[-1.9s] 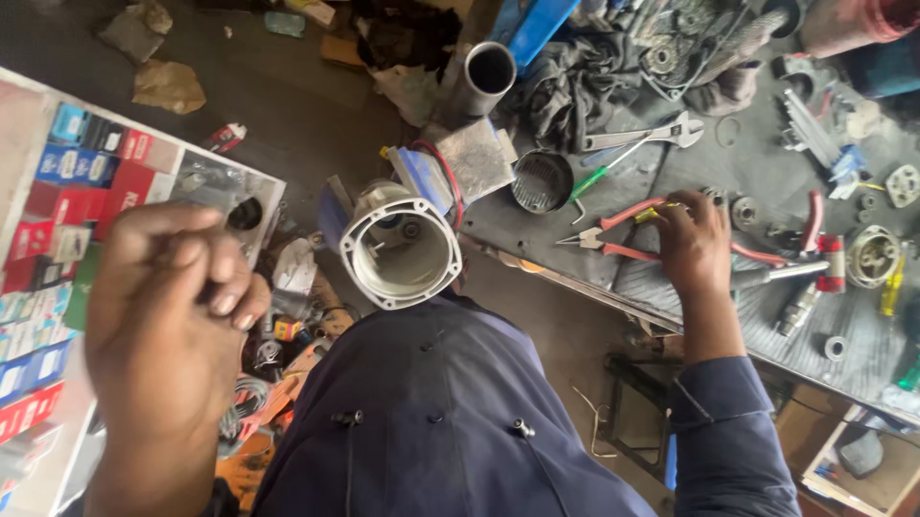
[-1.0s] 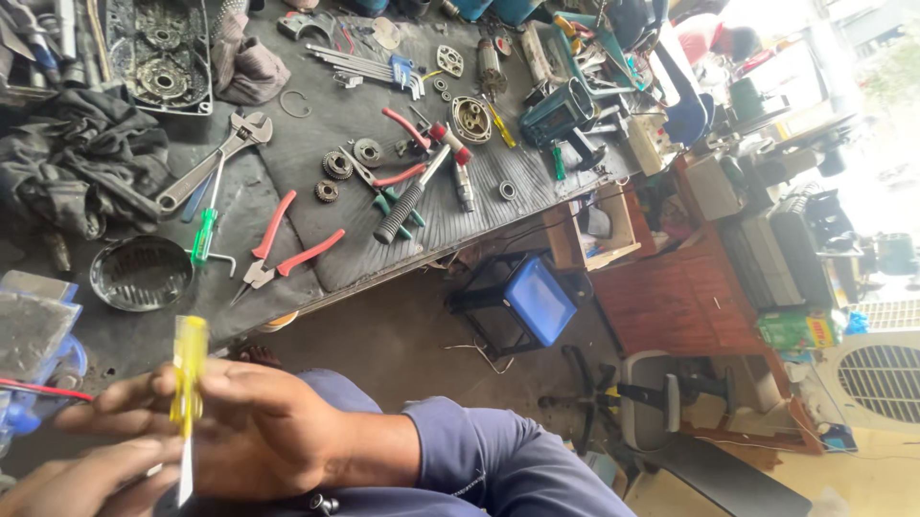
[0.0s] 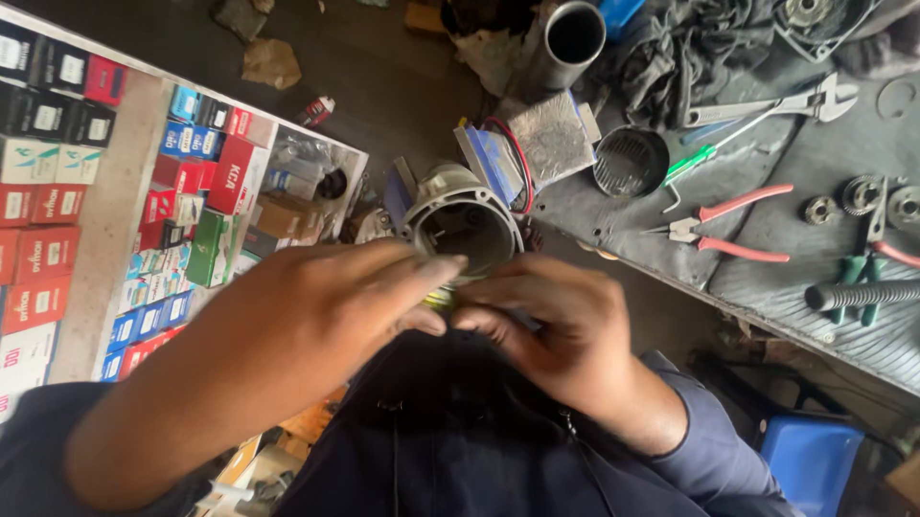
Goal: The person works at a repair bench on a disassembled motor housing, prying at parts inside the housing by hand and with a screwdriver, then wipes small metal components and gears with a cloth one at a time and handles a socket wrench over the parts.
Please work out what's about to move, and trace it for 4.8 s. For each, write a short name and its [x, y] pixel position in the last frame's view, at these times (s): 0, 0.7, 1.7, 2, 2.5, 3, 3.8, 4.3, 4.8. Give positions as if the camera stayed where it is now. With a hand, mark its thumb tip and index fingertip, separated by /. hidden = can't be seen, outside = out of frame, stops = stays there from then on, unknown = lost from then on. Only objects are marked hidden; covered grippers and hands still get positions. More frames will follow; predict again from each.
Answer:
yellow-handled flat screwdriver: [436, 297] hidden hidden hidden [402, 255] [403, 261] [404, 272] [418, 263] [432, 254]
silver cylindrical motor housing: [460, 223] [482, 221] [477, 228] [478, 227] [472, 225] [469, 233] stops
left hand: [417, 330]/[456, 254] [351, 280]/[383, 245] [390, 283]/[420, 238] [373, 280]/[396, 248] [339, 301]/[414, 256] [390, 268]/[395, 253] [370, 303]/[419, 257] [378, 285]/[415, 245] [405, 285]/[429, 248]
right hand: [466, 318]/[474, 283] [469, 299]/[505, 182] [464, 301]/[511, 178] [458, 315]/[507, 176] [455, 308]/[513, 184] stops

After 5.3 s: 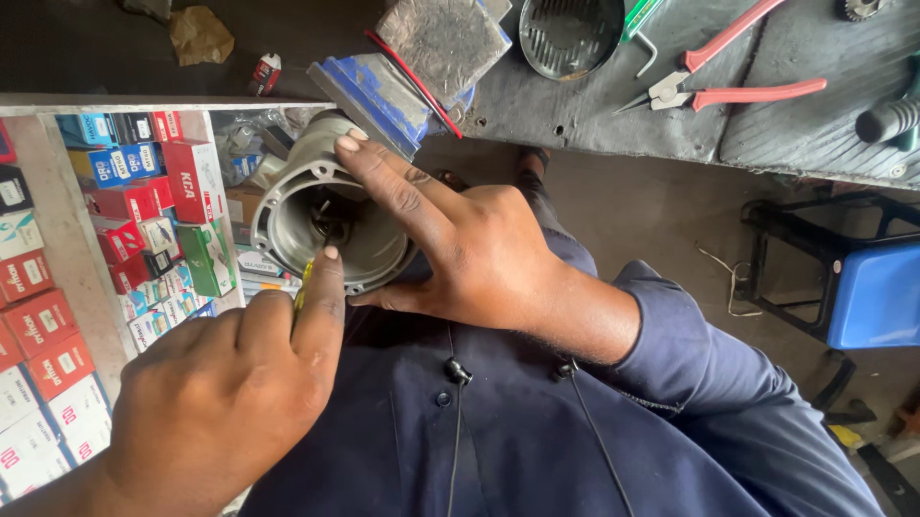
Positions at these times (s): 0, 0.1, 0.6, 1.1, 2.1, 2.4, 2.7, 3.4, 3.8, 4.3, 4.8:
yellow-handled flat screwdriver: [303, 284] [303, 285] [284, 385] [228, 334] hidden hidden hidden hidden hidden hidden hidden
silver cylindrical motor housing: [333, 213] [333, 211] [336, 211] [350, 208] [352, 209] [350, 213] [350, 210] [372, 207] stops
left hand: [302, 306]/[325, 255] [304, 306]/[325, 261] [259, 380]/[304, 368] [233, 335]/[209, 321] [332, 263]/[316, 244] [345, 254]/[319, 237] [341, 258]/[318, 238] [333, 261]/[304, 258] [324, 253]/[308, 236] [313, 256]/[309, 248] [292, 263]/[291, 246]
right hand: [369, 303]/[358, 142] [375, 305]/[355, 142] [370, 297]/[354, 140] [366, 241]/[360, 136] [348, 306]/[357, 245] [351, 305]/[366, 243] [348, 305]/[366, 241] [434, 219]/[419, 147] [243, 282]/[196, 289] [265, 329]/[239, 336] [237, 415]/[226, 422]

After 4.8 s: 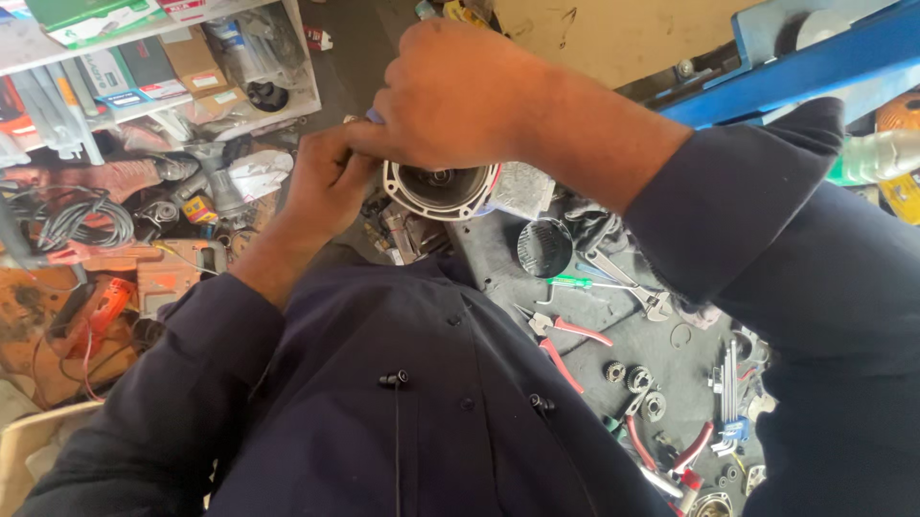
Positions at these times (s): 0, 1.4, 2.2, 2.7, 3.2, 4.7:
yellow-handled flat screwdriver: hidden [290, 177] [195, 89] [225, 184] [244, 194] [267, 204]
small round metal selector knob: hidden [321, 156] [245, 108] [285, 163] [297, 153] [323, 196]
left hand: [388, 135]/[402, 131] [319, 119]/[338, 137] [220, 134]/[287, 101] [288, 142]/[302, 174] [303, 162]/[308, 186] [317, 198]/[357, 198]
right hand: [340, 138]/[318, 130] [471, 166]/[492, 136] [427, 166]/[437, 173] [246, 178]/[255, 133] [378, 172]/[417, 157] [287, 295]/[371, 222]

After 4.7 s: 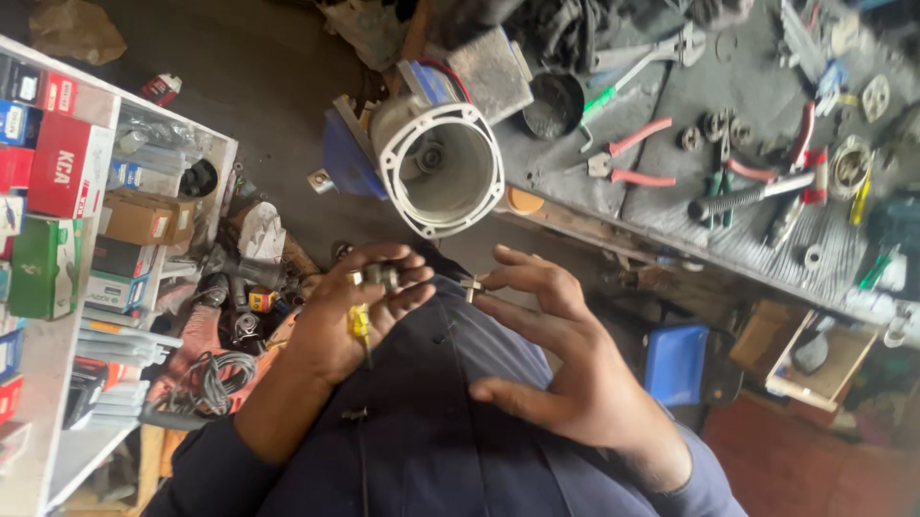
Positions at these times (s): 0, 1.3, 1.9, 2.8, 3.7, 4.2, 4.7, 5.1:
yellow-handled flat screwdriver: [361, 326] [884, 321] outside [790, 164] [786, 157] stops
grey ribbed wiping cloth: [723, 11] [723, 11] [723, 11] [723, 11] [723, 11] [716, 80] [709, 141] [704, 184]
small round metal selector knob: [381, 276] [794, 284] [775, 250] [764, 242] [766, 205] [760, 207] [760, 207] hidden
small flat metal bracket: [470, 287] hidden [873, 263] [844, 245] [811, 209] [811, 205] [812, 202] hidden
left hand: [380, 283]/[401, 249] outside outside [790, 182]/[826, 141] [840, 192]/[835, 166] unknown
right hand: [471, 398]/[468, 300] [909, 316]/[871, 272] [888, 238]/[895, 207] [851, 216]/[813, 215] [846, 230]/[806, 213] [794, 216]/[794, 205] [813, 211]/[809, 200] [824, 217]/[817, 212]

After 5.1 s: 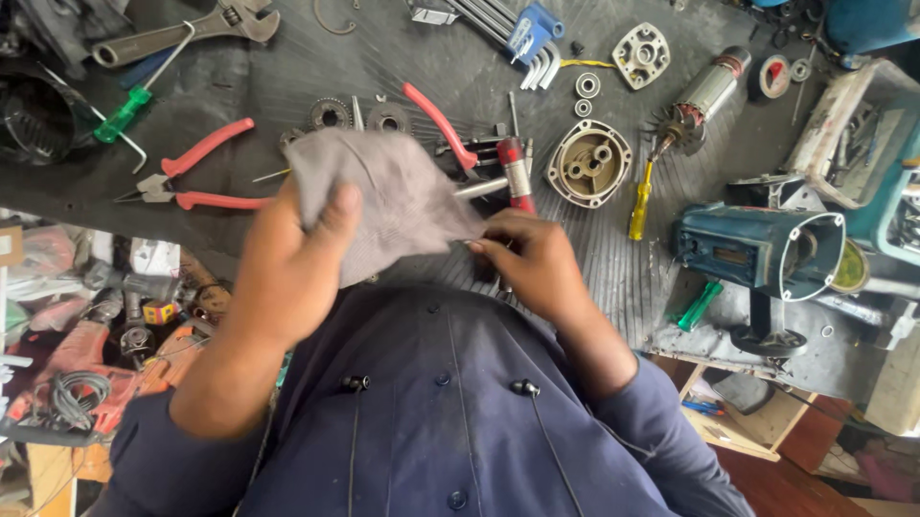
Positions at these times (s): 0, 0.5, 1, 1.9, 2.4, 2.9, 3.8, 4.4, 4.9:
grey ribbed wiping cloth: [381, 198] [482, 267] [454, 264] [474, 259] [485, 249] [477, 247] [486, 257] [457, 258] [458, 273]
left hand: [333, 184]/[350, 196] [467, 322]/[489, 294] [480, 286]/[479, 250] [482, 277]/[487, 257] [498, 274]/[494, 243] [459, 250]/[463, 228] [486, 291]/[490, 269] [457, 261]/[466, 240] [464, 275]/[471, 257]
right hand: [481, 244]/[479, 237] [502, 287]/[487, 275] [482, 297]/[465, 274] [515, 283]/[523, 270] [524, 259]/[522, 240] [590, 230]/[518, 229] [513, 284]/[508, 261] [479, 312]/[508, 311] [495, 298]/[498, 273]

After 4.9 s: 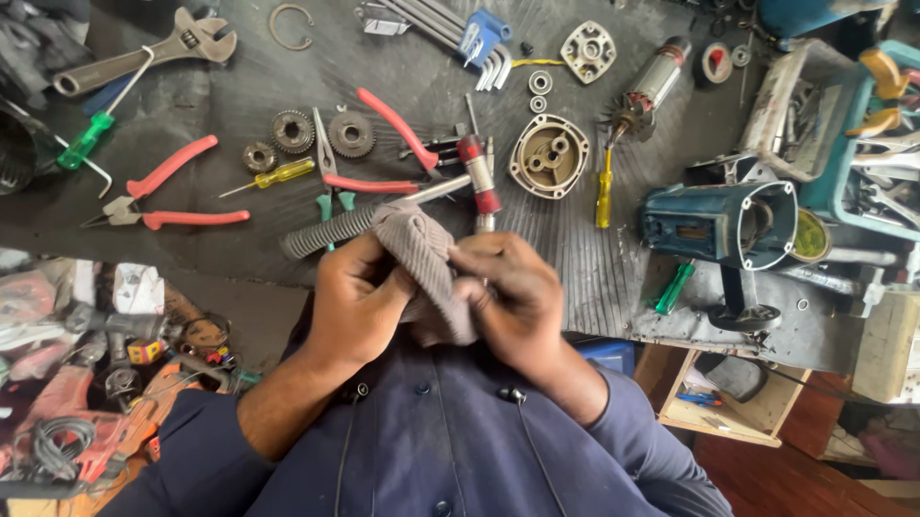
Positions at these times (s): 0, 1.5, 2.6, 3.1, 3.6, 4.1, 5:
grey ribbed wiping cloth: [427, 269] [353, 262] [177, 303] [190, 361] [235, 385] [297, 321] [392, 301]
round black cup of screws: hidden outside [432, 280] [404, 271] stops
left hand: [426, 264]/[432, 247] [352, 285]/[357, 238] [203, 292]/[199, 308] [85, 307]/[232, 303] [197, 401]/[256, 356] [287, 321]/[310, 297] [374, 302]/[382, 320]
right hand: [456, 282]/[457, 256] outside [449, 324]/[443, 313] [457, 238]/[461, 227] [443, 255]/[455, 245] [438, 262]/[437, 243] [419, 318]/[416, 303]

